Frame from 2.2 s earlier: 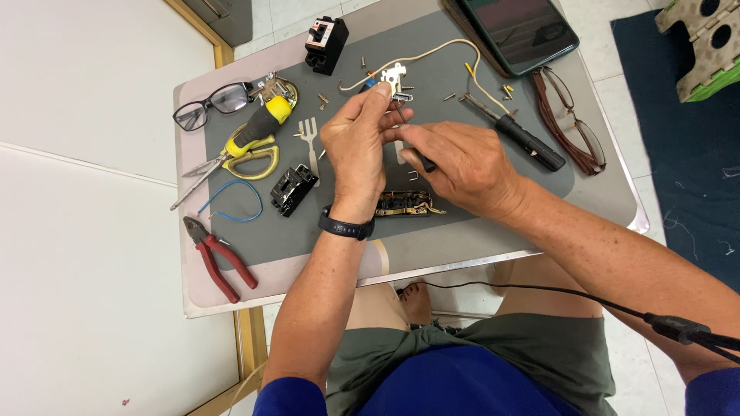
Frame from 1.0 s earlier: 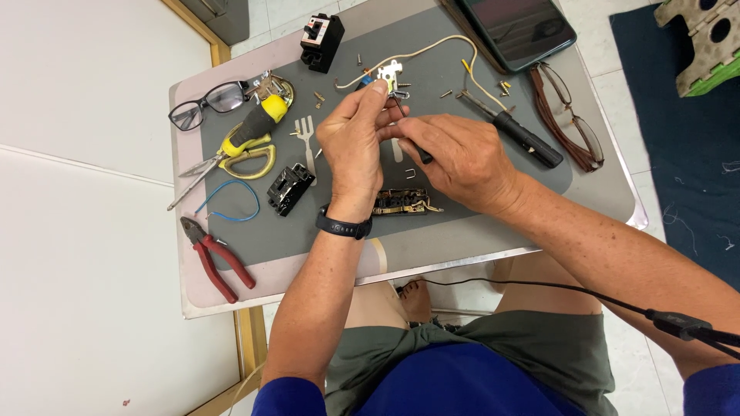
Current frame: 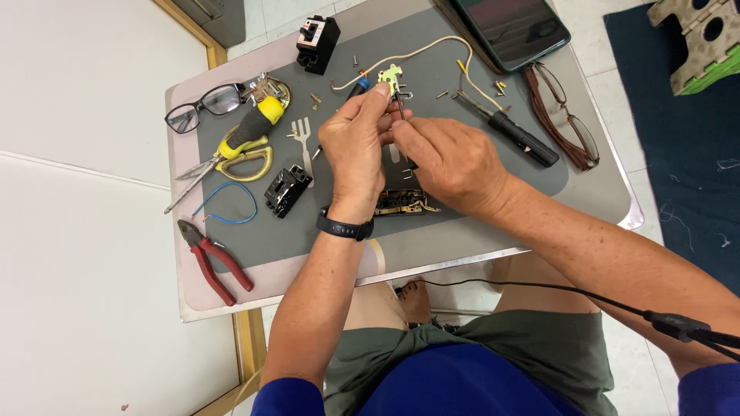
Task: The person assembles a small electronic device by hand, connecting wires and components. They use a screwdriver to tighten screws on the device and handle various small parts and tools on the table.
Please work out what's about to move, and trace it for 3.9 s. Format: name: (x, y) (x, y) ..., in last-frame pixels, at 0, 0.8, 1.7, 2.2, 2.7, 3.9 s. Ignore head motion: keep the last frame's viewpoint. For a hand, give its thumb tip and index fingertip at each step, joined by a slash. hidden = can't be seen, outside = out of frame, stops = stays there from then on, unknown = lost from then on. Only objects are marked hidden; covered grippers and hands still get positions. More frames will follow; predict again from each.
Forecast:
small brass switch mechanism with black lever: (392, 82) (397, 81) (396, 82) (399, 79) (413, 84) (418, 99)
small black screwdriver: (408, 141) (482, 106) (424, 132) (439, 105) (457, 94) (471, 96)
left hand: (385, 89)/(388, 91) (387, 86)/(395, 91) (396, 90)/(393, 86) (396, 87)/(400, 86) (409, 92)/(408, 79) (410, 92)/(404, 105)
right hand: (404, 135)/(395, 124) (450, 84)/(455, 95) (409, 102)/(419, 115) (438, 107)/(426, 100) (431, 87)/(427, 95) (424, 105)/(411, 91)

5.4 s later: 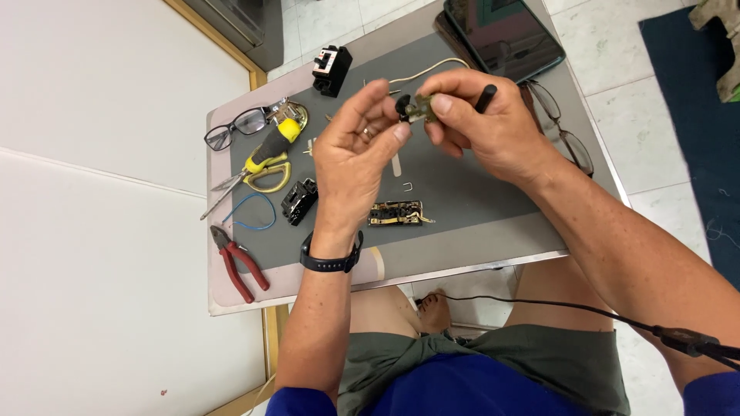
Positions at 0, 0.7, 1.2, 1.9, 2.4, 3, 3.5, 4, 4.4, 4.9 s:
small brass switch mechanism with black lever: (416, 109) (415, 132) (417, 129) (412, 125) (407, 116) (404, 114) (407, 122) (409, 138) (408, 136) (403, 133)
small black screwdriver: (482, 104) (487, 116) (482, 110) (458, 122) (461, 130) (455, 136) (464, 130) (468, 139) (464, 145) (449, 152)
left hand: (405, 132)/(383, 86) (405, 146)/(411, 125) (414, 158)/(409, 123) (399, 125)/(408, 124) (395, 119)/(402, 115) (401, 120)/(403, 111) (397, 128)/(412, 126) (402, 145)/(412, 138) (401, 139)/(411, 131) (391, 132)/(405, 141)
right hand: (434, 98)/(417, 101) (423, 132)/(419, 111) (427, 127)/(415, 117) (410, 144)/(404, 99) (408, 127)/(416, 132) (416, 114)/(415, 128) (422, 128)/(412, 95) (425, 137)/(417, 115) (423, 139)/(413, 119) (424, 134)/(402, 122)

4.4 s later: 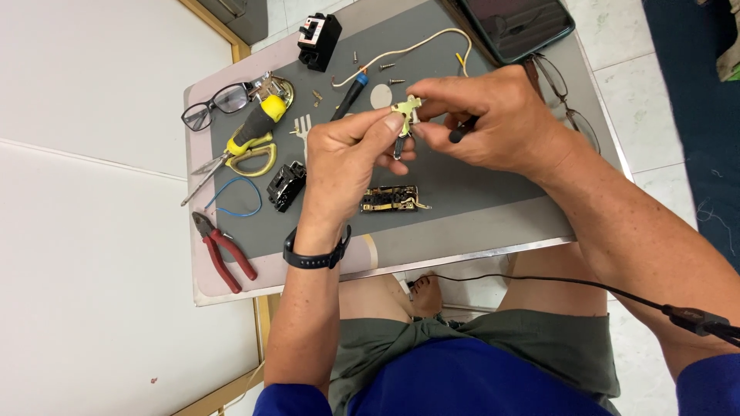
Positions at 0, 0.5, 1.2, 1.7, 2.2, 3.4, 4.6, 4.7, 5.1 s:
small brass switch mechanism with black lever: (405, 117) (400, 113) (402, 110) (388, 106) (379, 102) (372, 99) (377, 103) stops
small black screwdriver: (466, 127) (450, 134) (448, 133) (419, 145) (427, 126) (429, 128) (414, 138) (415, 139) (419, 141)
left hand: (398, 120)/(408, 111) (386, 112)/(401, 122) (395, 111)/(400, 143) (373, 118)/(382, 108) (371, 112)/(381, 99) (361, 108)/(374, 100) (371, 112)/(379, 106) stops
right hand: (421, 120)/(411, 97) (423, 114)/(398, 100) (419, 109)/(406, 86) (408, 106)/(411, 105) (393, 95)/(395, 113) (421, 132)/(415, 111) (407, 126)/(399, 133) (405, 123)/(400, 131) (409, 123)/(405, 137)

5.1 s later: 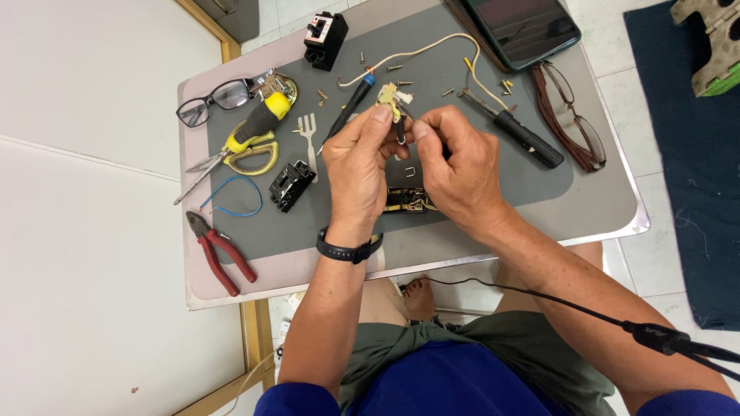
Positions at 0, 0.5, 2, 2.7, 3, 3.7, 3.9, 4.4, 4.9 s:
small brass switch mechanism with black lever: (392, 104) (394, 104) (397, 104) (390, 105) (386, 104) (392, 101) (406, 102) (384, 102) (407, 109)
small black screwdriver: (435, 141) (438, 139) (441, 147) (437, 147) (436, 142) (443, 132) (450, 124) (466, 127) (482, 108)
left hand: (386, 112)/(394, 106) (388, 110)/(396, 105) (389, 111)/(398, 101) (384, 113)/(392, 97) (380, 112)/(386, 95) (389, 111)/(393, 101) (401, 112)/(404, 103) (376, 107)/(388, 95) (398, 114)/(415, 108)
right hand: (425, 123)/(420, 137) (425, 121)/(419, 137) (429, 124)/(420, 144) (425, 121)/(416, 144) (422, 115)/(413, 140) (430, 108)/(423, 135) (427, 108)/(423, 133) (451, 108)/(435, 124) (456, 90)/(440, 89)

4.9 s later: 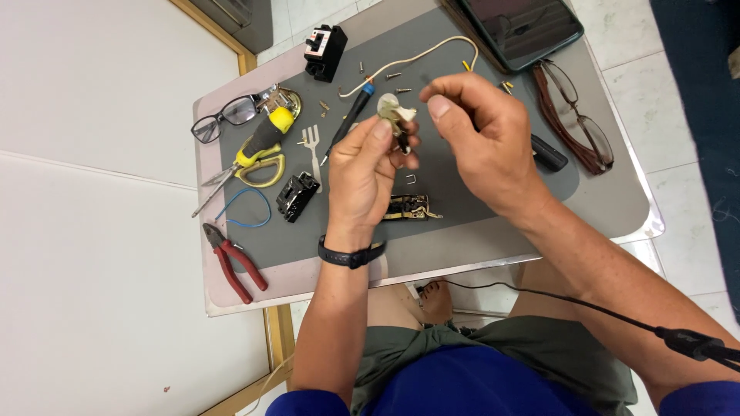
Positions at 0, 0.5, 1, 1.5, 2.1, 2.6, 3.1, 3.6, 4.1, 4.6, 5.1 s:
small brass switch mechanism with black lever: (397, 120) (408, 118) (412, 128) (413, 125) (394, 146) (397, 136) (404, 129) (409, 118) (366, 116) (378, 119) (376, 132)
small black screwdriver: (467, 118) (454, 116) (452, 120) (465, 127) (443, 135) (450, 135) (454, 133) (461, 135) (442, 150) hidden hidden
left hand: (387, 126)/(406, 119) (403, 129)/(399, 109) (396, 126)/(396, 102) (391, 123)/(388, 90) (378, 120)/(383, 101) (368, 111)/(376, 89) (382, 116)/(385, 91) (406, 126)/(405, 112) (368, 127)/(368, 109) (389, 135)/(372, 100) (397, 141)/(383, 113)
right hand: (439, 102)/(424, 101) (422, 125)/(418, 124) (420, 133)/(419, 135) (424, 134)/(425, 121) (402, 147)/(401, 148) (413, 122)/(405, 133) (419, 118)/(407, 119) (421, 116)/(411, 116) (420, 151)/(429, 112) (390, 130)/(384, 88) (373, 123)/(364, 112)

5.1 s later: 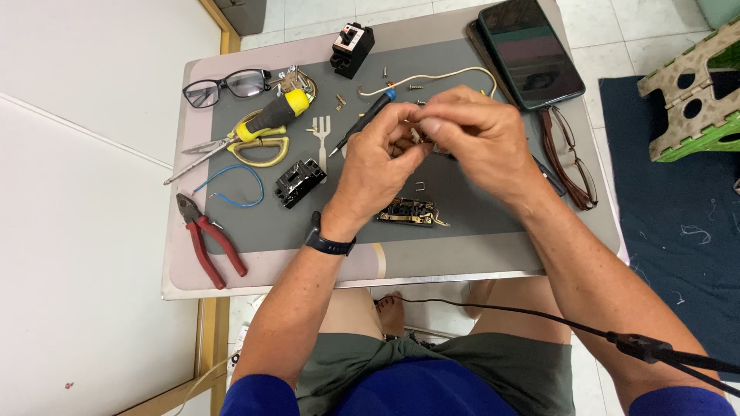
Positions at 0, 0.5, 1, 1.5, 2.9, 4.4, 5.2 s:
left hand: (431, 146)/(426, 115) (422, 141)/(419, 118) (421, 139)/(420, 106) (407, 123)/(416, 108) (399, 117)/(402, 104) (396, 116)/(400, 105) (413, 146)/(421, 128)
right hand: (422, 122)/(417, 110) (440, 128)/(416, 102) (442, 133)/(419, 104) (430, 126)/(427, 110) (418, 148)/(418, 118) (419, 147)/(426, 114) (448, 121)/(439, 128)

